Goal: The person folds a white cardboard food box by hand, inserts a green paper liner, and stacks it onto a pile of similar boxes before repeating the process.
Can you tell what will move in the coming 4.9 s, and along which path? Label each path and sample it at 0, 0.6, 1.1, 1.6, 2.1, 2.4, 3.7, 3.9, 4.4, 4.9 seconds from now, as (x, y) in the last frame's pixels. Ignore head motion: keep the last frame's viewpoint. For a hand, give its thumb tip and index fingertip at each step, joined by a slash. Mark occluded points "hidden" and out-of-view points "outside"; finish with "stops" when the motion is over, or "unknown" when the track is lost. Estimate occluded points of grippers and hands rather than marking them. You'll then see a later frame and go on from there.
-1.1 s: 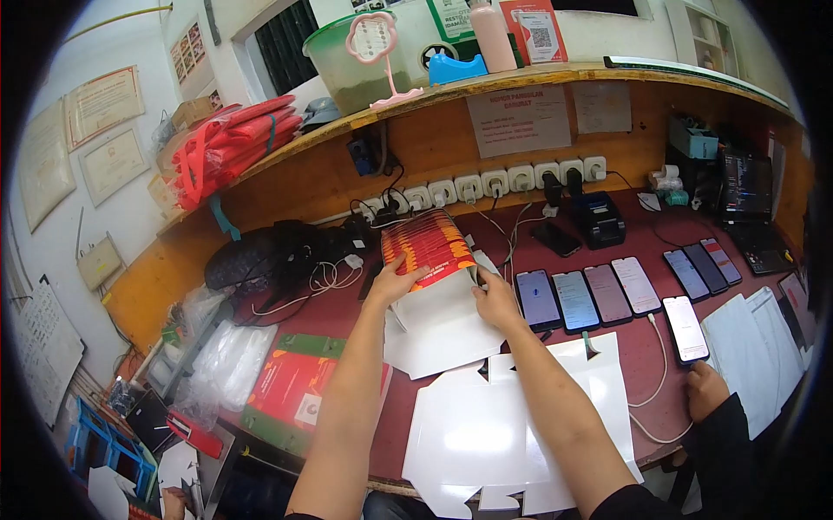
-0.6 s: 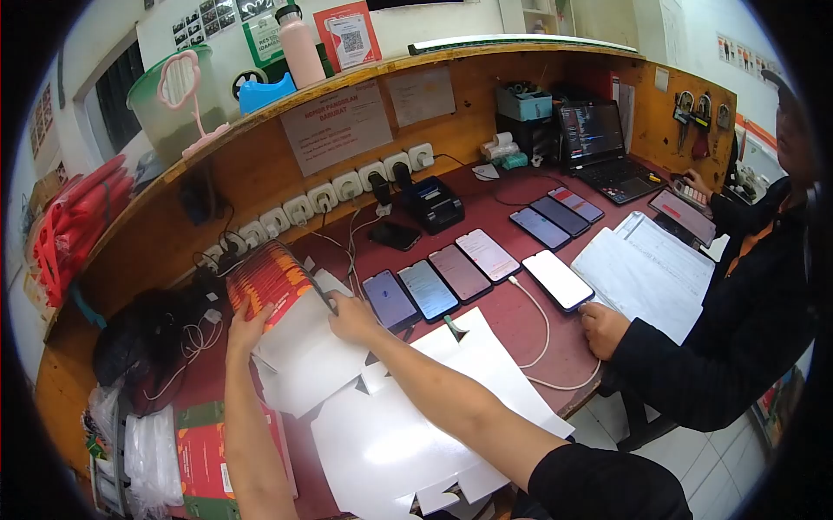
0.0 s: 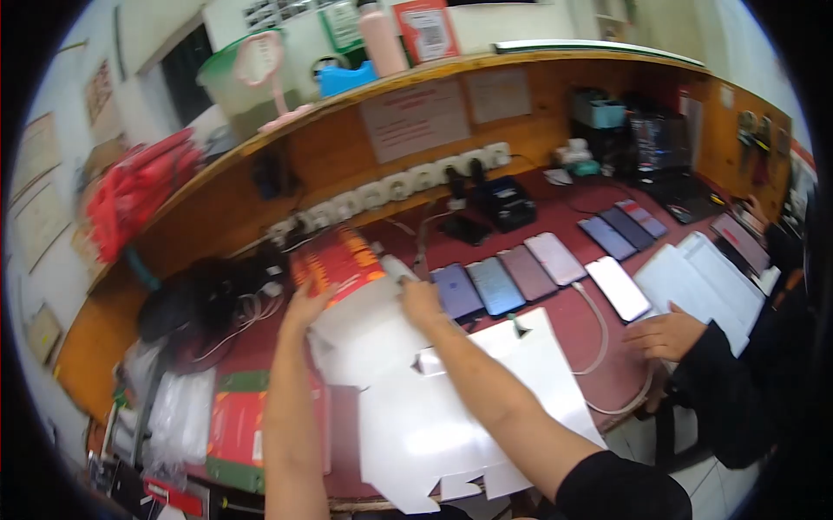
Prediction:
left hand: (335, 286)/(309, 277) (340, 343)/(300, 303) (317, 313)/(305, 293) (311, 306)/(305, 296) (334, 340)/(320, 327) (315, 316)/(295, 298) (321, 341)/(319, 329) (302, 326)/(301, 313) (179, 514)/(200, 447) unknown
right hand: (398, 297)/(399, 284) (397, 297)/(400, 279) (383, 265)/(378, 254) (382, 266)/(377, 257) (396, 295)/(391, 266) (389, 285)/(387, 257) (396, 295)/(390, 269) (394, 281)/(391, 251) unknown

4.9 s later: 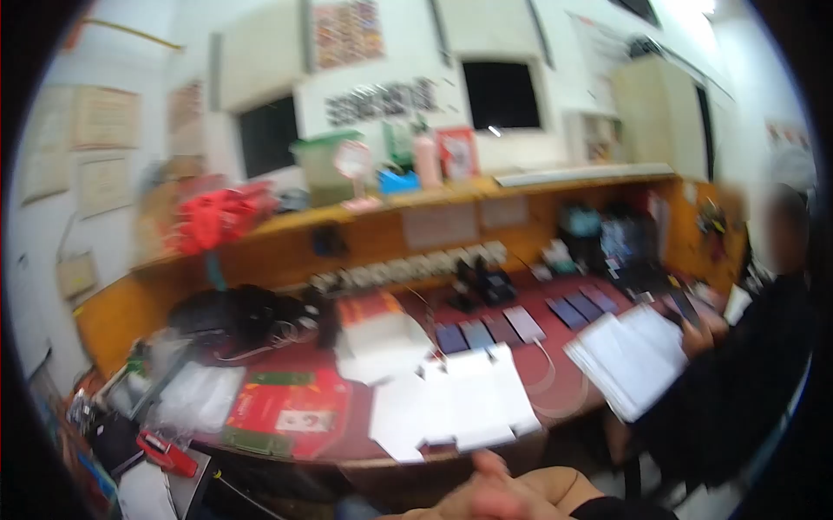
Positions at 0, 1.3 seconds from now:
left hand: (403, 517)/(435, 470) (378, 458)/(368, 450)
right hand: (496, 461)/(491, 439) (537, 442)/(547, 430)

